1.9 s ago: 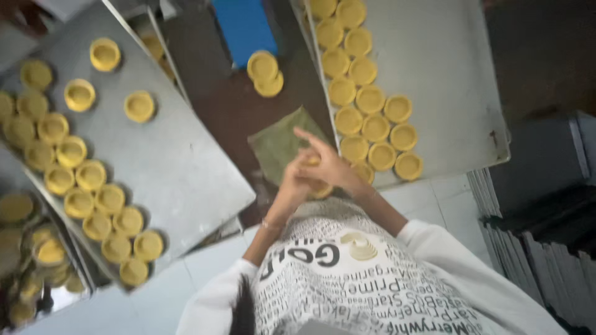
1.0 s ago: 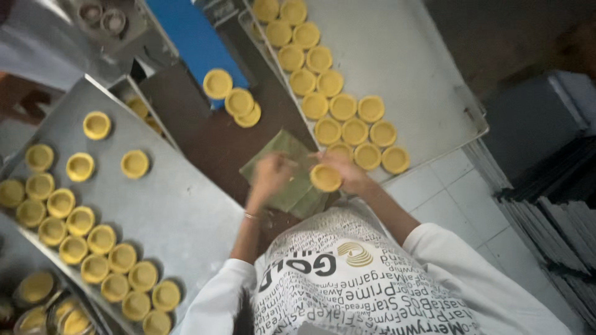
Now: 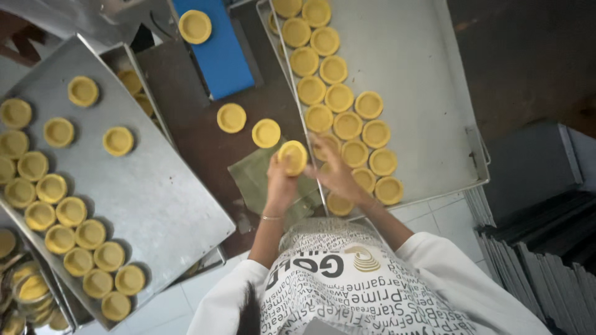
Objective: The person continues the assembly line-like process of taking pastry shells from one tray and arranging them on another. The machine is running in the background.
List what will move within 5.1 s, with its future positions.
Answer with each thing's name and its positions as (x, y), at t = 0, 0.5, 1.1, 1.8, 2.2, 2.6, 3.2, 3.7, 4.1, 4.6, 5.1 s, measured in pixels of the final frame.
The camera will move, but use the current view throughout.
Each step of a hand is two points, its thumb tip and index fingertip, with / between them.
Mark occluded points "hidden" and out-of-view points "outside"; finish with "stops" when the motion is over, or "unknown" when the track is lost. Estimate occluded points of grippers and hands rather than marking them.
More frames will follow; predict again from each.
yellow pastry shell: (292, 158) (314, 178) (322, 180) (372, 77) (365, 79) stops
yellow pastry shell: (266, 133) (266, 133) (266, 133) (271, 137) (295, 150) (316, 171) (329, 173) (360, 50) stops
yellow pastry shell: (231, 118) (231, 118) (231, 118) (231, 118) (231, 118) (231, 118) (231, 118) (233, 124) (257, 169) (215, 195) (313, 131)
left hand: (288, 156)/(285, 150) (316, 165)/(322, 159) (328, 191)/(337, 169) (264, 139)/(252, 144) (302, 155)/(292, 143) (327, 186)/(320, 164) (319, 163)/(312, 155) (235, 136)/(224, 137) (278, 175)/(270, 162) (275, 194)/(265, 172) (247, 145)/(235, 140)
right hand: (299, 173)/(308, 138) (302, 174)/(307, 138) (305, 194)/(301, 156) (376, 74)/(378, 68) (309, 164)/(313, 131) (299, 183)/(304, 139) (312, 163)/(307, 132) (367, 40)/(372, 30) (272, 187)/(276, 139) (242, 211)/(247, 160) (307, 117)/(300, 127)

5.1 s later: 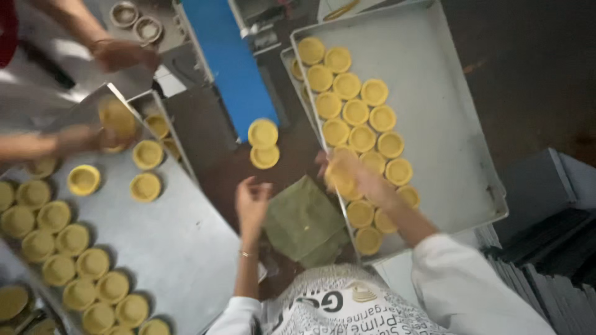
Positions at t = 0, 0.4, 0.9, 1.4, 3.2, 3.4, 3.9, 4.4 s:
yellow pastry shell: (341, 174) (366, 67) stops
yellow pastry shell: (264, 155) (264, 156) (281, 204) (269, 252) (351, 46) stops
yellow pastry shell: (263, 133) (263, 133) (263, 133) (263, 133) (271, 219) (288, 274) (325, 298) (432, 218)
left hand: (267, 184)/(253, 178) (265, 164)/(245, 170) (277, 211)/(278, 201) (279, 238)/(274, 219) (283, 219)/(278, 202) (306, 251)/(304, 230) (328, 270)/(328, 244) (372, 227)/(367, 212)
right hand: (326, 155)/(317, 164) (374, 49)/(373, 54) (330, 143)/(335, 124) (260, 260)/(264, 209) (274, 213)/(275, 176) (275, 244)/(288, 197) (308, 279)/(316, 233) (434, 195)/(424, 191)

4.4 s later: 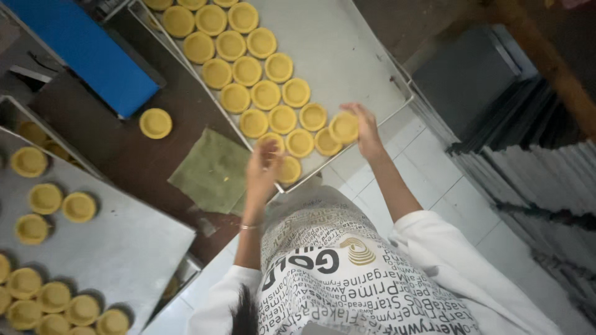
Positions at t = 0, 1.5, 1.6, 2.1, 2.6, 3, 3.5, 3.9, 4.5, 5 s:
yellow pastry shell: (155, 123) (184, 209) (170, 188) (253, 151) (327, 109) (333, 104) (321, 90) (320, 97) stops
green cloth: (212, 173) (212, 173) (212, 173) (212, 173) (212, 173) (212, 173) (210, 180) (225, 182) (212, 184) (219, 181)
left hand: (281, 155)/(274, 143) (216, 200)/(214, 172) (215, 186)/(206, 162) (277, 154)/(265, 133) (338, 117)/(326, 98) (303, 107)/(278, 94) (233, 171)/(219, 173) (254, 196)/(221, 168) (225, 197)/(212, 184) (219, 183)/(196, 164)
right hand: (350, 107)/(343, 107) (149, 189)/(123, 151) (160, 192)/(136, 153) (268, 113)/(232, 101) (339, 64)/(299, 74) (330, 75)/(314, 88) (319, 94)/(320, 85) (278, 121)/(276, 107) (201, 185)/(203, 164) (203, 162)/(194, 138)

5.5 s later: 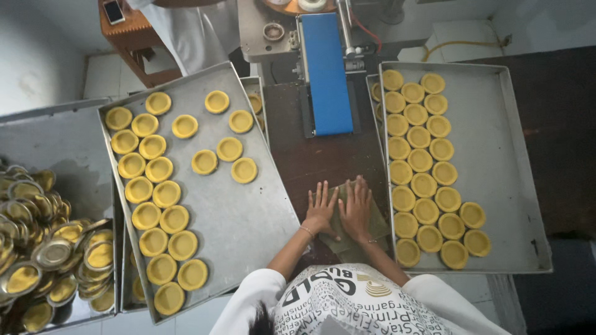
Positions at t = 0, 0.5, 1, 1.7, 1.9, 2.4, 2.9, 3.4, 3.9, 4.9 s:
right hand: (341, 199)/(348, 181) (340, 199)/(344, 183) (329, 133)/(327, 110) (327, 116)/(322, 115) (331, 105)/(323, 103) (330, 121)/(327, 115) (329, 108)/(327, 112) (327, 104)/(324, 108) (326, 129)/(324, 114) (319, 86)/(317, 69)

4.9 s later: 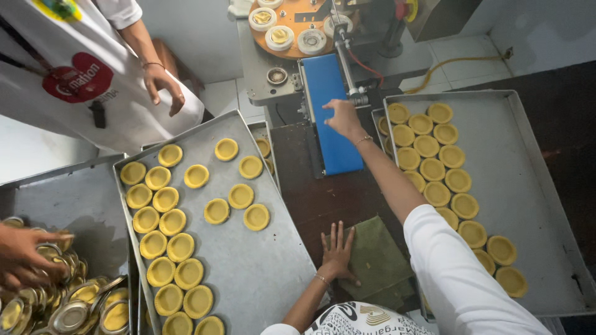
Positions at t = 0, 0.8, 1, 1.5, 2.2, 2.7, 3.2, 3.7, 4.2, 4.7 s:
yellow pastry shell: hidden hidden hidden hidden (309, 38) (309, 38) (329, 157) (335, 190) (324, 213) (358, 251)
left hand: (359, 287)/(352, 229) (360, 286)/(353, 227) (359, 285)/(353, 227) (359, 285)/(353, 226) (358, 283)/(351, 225) (358, 281)/(352, 225) (355, 283)/(351, 225) (324, 205)/(326, 206) (328, 211)/(321, 202) (362, 249)/(360, 232)
right hand: (324, 125)/(321, 109) (329, 145)/(325, 136) (326, 130)/(325, 133) (334, 136)/(331, 139) (335, 138)/(327, 131) (335, 131)/(331, 132) (329, 175)/(317, 136) (336, 208)/(324, 179) (323, 228)/(313, 187) (325, 213)/(328, 188)

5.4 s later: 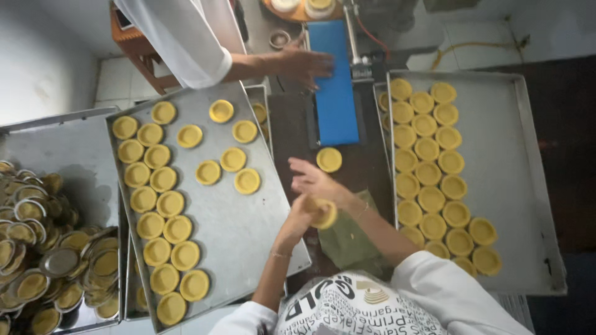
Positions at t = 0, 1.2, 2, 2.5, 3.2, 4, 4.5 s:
yellow pastry shell: (321, 212) (380, 228) (482, 215) (473, 196) (477, 202) stops
yellow pastry shell: (329, 159) (329, 159) (329, 159) (329, 159) (324, 175) (353, 247) (371, 228)
left hand: (328, 209)/(322, 194) (367, 216)/(366, 202) (470, 218)/(465, 206) (342, 182)/(329, 177) (320, 174)/(311, 169) (357, 243)/(358, 227) (372, 222)/(369, 208)
right hand: (292, 192)/(291, 162) (362, 233)/(366, 200) (483, 195)/(468, 184) (484, 177)/(470, 181) (440, 204)/(433, 202) (343, 225)/(345, 205) (363, 200)/(358, 186)

